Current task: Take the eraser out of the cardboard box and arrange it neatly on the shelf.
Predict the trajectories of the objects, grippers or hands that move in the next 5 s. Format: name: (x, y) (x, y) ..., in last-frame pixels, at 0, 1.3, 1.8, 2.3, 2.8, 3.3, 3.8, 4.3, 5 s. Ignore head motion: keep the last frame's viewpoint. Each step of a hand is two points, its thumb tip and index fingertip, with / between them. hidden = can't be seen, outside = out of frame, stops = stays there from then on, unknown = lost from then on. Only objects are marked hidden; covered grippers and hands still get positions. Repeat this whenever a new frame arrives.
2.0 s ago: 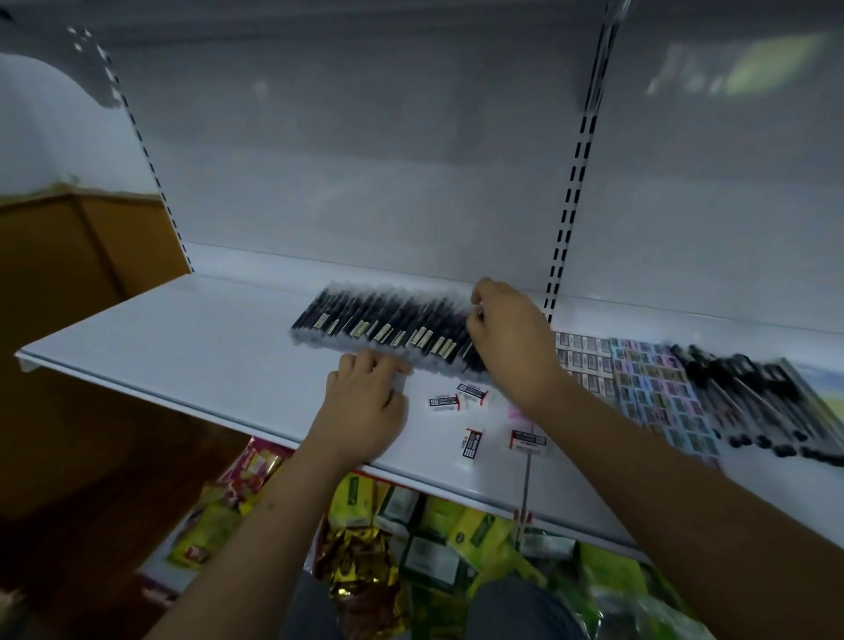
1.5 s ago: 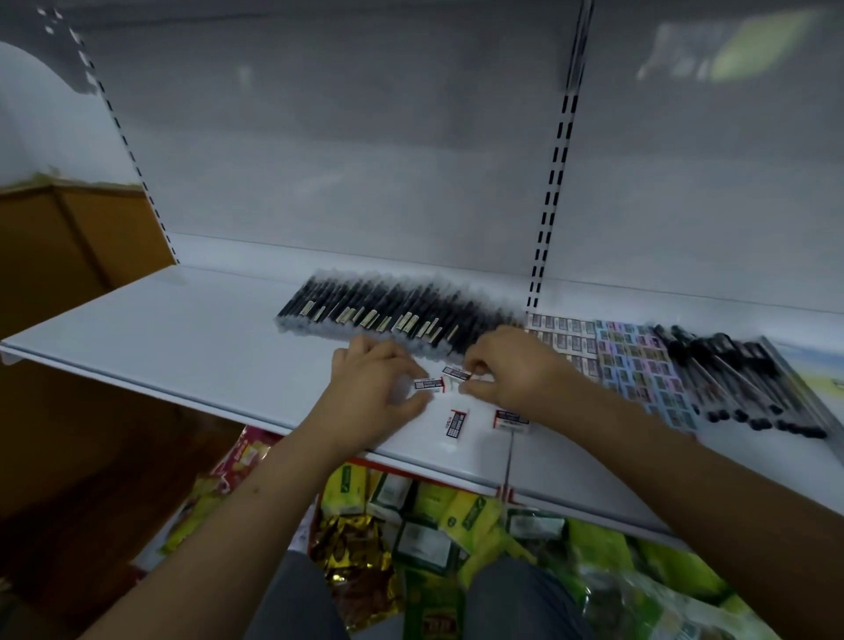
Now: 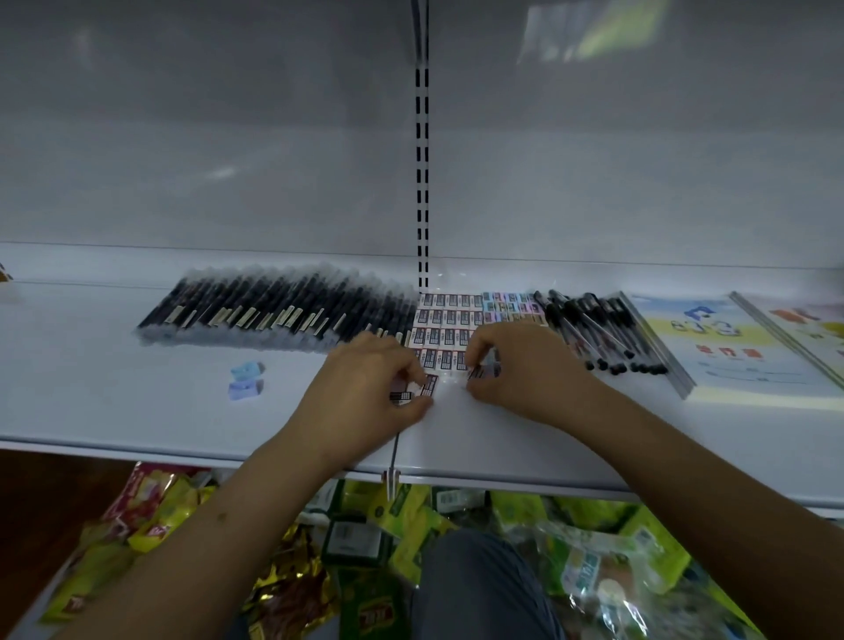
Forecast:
white eraser with black label: (475, 372) (445, 394) (456, 395) (456, 395) (456, 395) (456, 395) hidden hidden hidden
white eraser with black label: hidden (347, 406) (364, 399) (424, 387) (423, 387) (422, 386) (422, 386) hidden hidden
blue pencil sharpener: (247, 371) (247, 371) (247, 371) (247, 371) (245, 371) (391, 361) (516, 429) (521, 429) (519, 437)
purple pencil sharpener: (244, 389) (244, 389) (244, 389) (244, 389) (245, 385) (371, 408) (524, 435) (531, 440) (535, 437)
pink pencil sharpener: (390, 374) (390, 374) (390, 374) (390, 374) (377, 366) (507, 346) (579, 431) (566, 440) (558, 438)
left hand: (434, 399)/(425, 381) (355, 421)/(366, 392) (374, 416)/(371, 380) (433, 396)/(425, 365) (262, 393)/(255, 352) (395, 366)/(399, 352) (538, 449)/(534, 418) (516, 451)/(545, 419) (539, 416)/(531, 424)
right hand: (471, 377)/(466, 364) (438, 399)/(443, 393) (390, 354)/(377, 340) (474, 354)/(461, 354) (364, 370)/(356, 357) (512, 341)/(498, 336) (569, 451)/(584, 438) (557, 459)/(559, 433) (551, 461)/(553, 439)

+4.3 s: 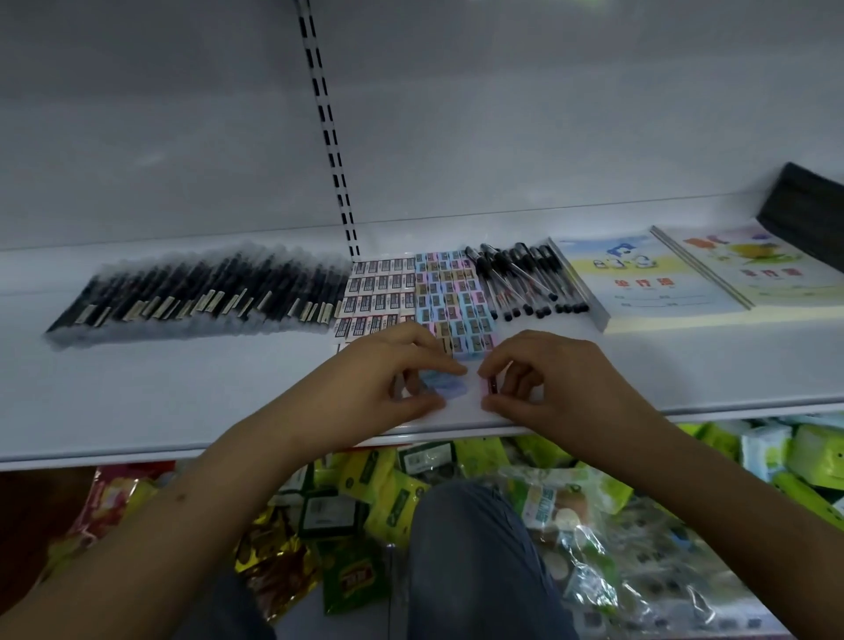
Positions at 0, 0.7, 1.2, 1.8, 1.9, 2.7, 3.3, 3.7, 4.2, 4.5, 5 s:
purple pencil sharpener: (452, 389) (456, 386) (455, 377) (448, 370) (447, 368) hidden hidden hidden hidden hidden hidden
pink pencil sharpener: (489, 385) (480, 385) (473, 380) (466, 371) (465, 366) hidden hidden hidden hidden hidden hidden
left hand: (441, 401)/(467, 368) (460, 365)/(456, 375) (459, 354)/(450, 362) (439, 379)/(441, 371) (442, 379)/(444, 367) (340, 381)/(337, 362) (350, 366)/(346, 344) (182, 398)/(186, 367) unknown
right hand: (481, 403)/(481, 379) (475, 406)/(474, 385) (466, 401)/(464, 377) (460, 386)/(464, 372) (464, 381)/(464, 366) (349, 369)/(358, 359) (350, 357)/(362, 345) (251, 320)/(266, 289) outside outside outside

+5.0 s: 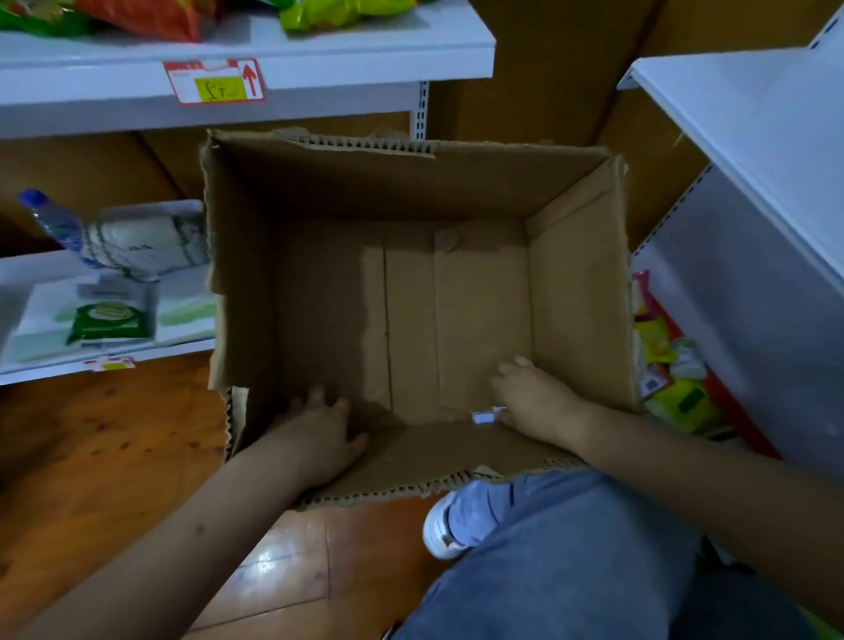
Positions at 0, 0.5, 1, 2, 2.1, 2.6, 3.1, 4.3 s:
cardboard box: (415, 317) (412, 316) (412, 313) (363, 358) (363, 353) (363, 349) (364, 296) (834, 400)
pink pencil sharpener: hidden hidden hidden (561, 391) (559, 393) hidden hidden outside
left hand: (368, 432)/(351, 406) (372, 436)/(355, 417) (386, 437)/(382, 409) (535, 407)/(555, 375) (539, 401)/(551, 380) (537, 393)/(542, 380) (405, 202)/(400, 213) outside
right hand: (494, 403)/(496, 394) (475, 420)/(496, 412) (476, 428)/(493, 425) (528, 294)/(545, 304) (525, 289)/(541, 300) (527, 282)/(537, 289) (501, 190)/(501, 219) outside

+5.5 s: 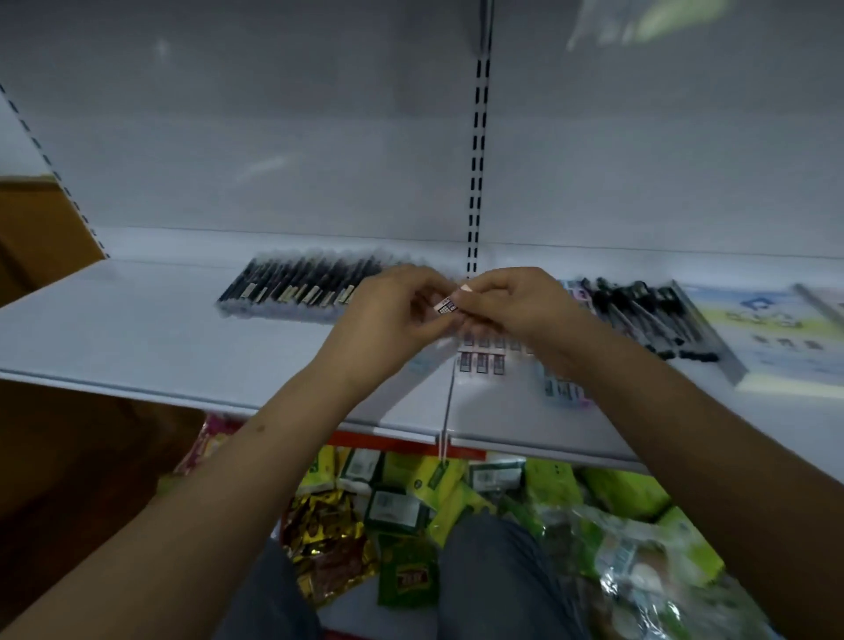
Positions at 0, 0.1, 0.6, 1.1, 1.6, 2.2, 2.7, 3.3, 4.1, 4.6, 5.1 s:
white eraser with black label: (448, 303) (488, 319) (523, 369) (515, 366) (515, 366) (515, 366) hidden hidden hidden hidden hidden
tan pencil sharpener: (345, 359) (345, 359) (345, 359) (353, 360) (362, 361) (337, 362) (340, 374) (340, 374) (345, 371) (350, 367) (314, 353)
purple pencil sharpener: hidden hidden hidden hidden hidden (376, 358) (374, 370) (374, 370) (371, 367) (369, 368) (329, 352)
purple pencil sharpener: hidden hidden (362, 343) (362, 343) (362, 343) (362, 343) (362, 343) (348, 354) (327, 370) (331, 368) (300, 356)
blue pencil sharpener: (419, 364) (419, 364) (419, 364) (419, 364) (419, 364) (419, 364) (419, 364) (413, 351) (386, 363) (395, 345) hidden
left hand: (458, 319)/(457, 292) (487, 337)/(480, 297) (488, 377)/(493, 353) (412, 332)/(420, 317) (353, 367)/(355, 360) (325, 369)/(328, 357) (332, 353)/(334, 335) (342, 326)/(342, 335) (345, 388)/(360, 361) (369, 380)/(371, 349) (332, 365)/(331, 346)
right hand: (452, 299)/(453, 305) (491, 303)/(499, 300) (513, 377)/(517, 353) (498, 350)/(510, 334) (376, 350)/(383, 341) (374, 368)/(372, 351) (394, 348)/(394, 320) (406, 353)/(401, 344) (366, 380)/(359, 351) (382, 361)/(379, 341) (374, 341)/(373, 331)

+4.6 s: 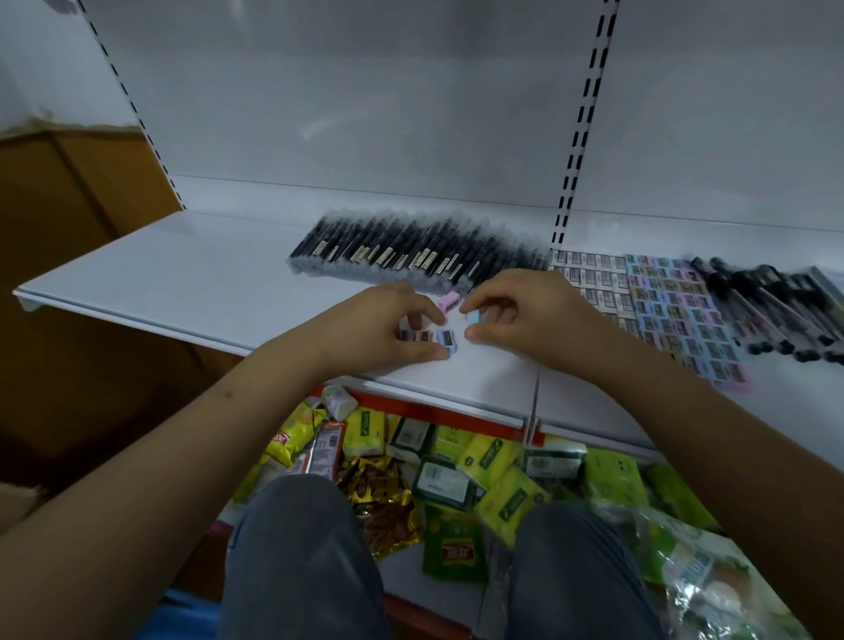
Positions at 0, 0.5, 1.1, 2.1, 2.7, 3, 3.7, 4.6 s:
tan pencil sharpener: (425, 337) (386, 318) (383, 319) (370, 320) (620, 391) (626, 405) (671, 421) (688, 408)
purple pencil sharpener: (446, 339) (402, 318) (398, 318) (387, 319) (644, 396) (654, 409) (697, 430) hidden
purple pencil sharpener: (406, 335) (373, 320) (368, 319) (355, 322) (598, 389) (600, 399) (645, 417) (663, 406)
pink pencil sharpener: (448, 301) (448, 302) (433, 299) (424, 317) (755, 407) (730, 397) hidden hidden
blue pencil sharpener: (475, 317) hidden hidden (438, 315) (783, 414) (759, 402) hidden hidden
left hand: (447, 352)/(448, 319) (406, 332)/(404, 313) (400, 331)/(400, 309) (396, 335)/(391, 319) (671, 421)/(646, 382) (668, 447)/(662, 395) (666, 446)/(663, 412) (681, 431)/(676, 405)
right hand: (463, 333)/(460, 311) (453, 311)/(451, 300) (430, 309)/(424, 310) (415, 324)/(420, 308) (755, 429)/(753, 402) (735, 417)/(738, 399) (690, 452)/(686, 419) (704, 430)/(721, 420)

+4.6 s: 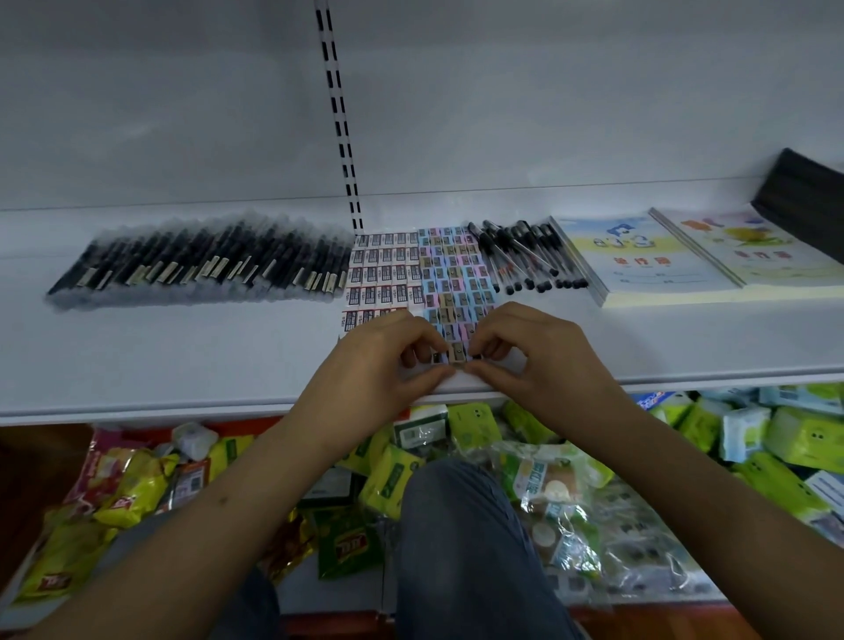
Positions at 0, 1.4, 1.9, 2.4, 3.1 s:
left hand: (450, 372)/(444, 351) (356, 274)/(358, 276) (395, 311)/(403, 274) (401, 325)/(417, 284) (393, 310)/(405, 263)
right hand: (469, 366)/(477, 354) (494, 255)/(483, 222) (469, 246)/(501, 227) (474, 245)/(502, 221) (478, 228)/(491, 219)

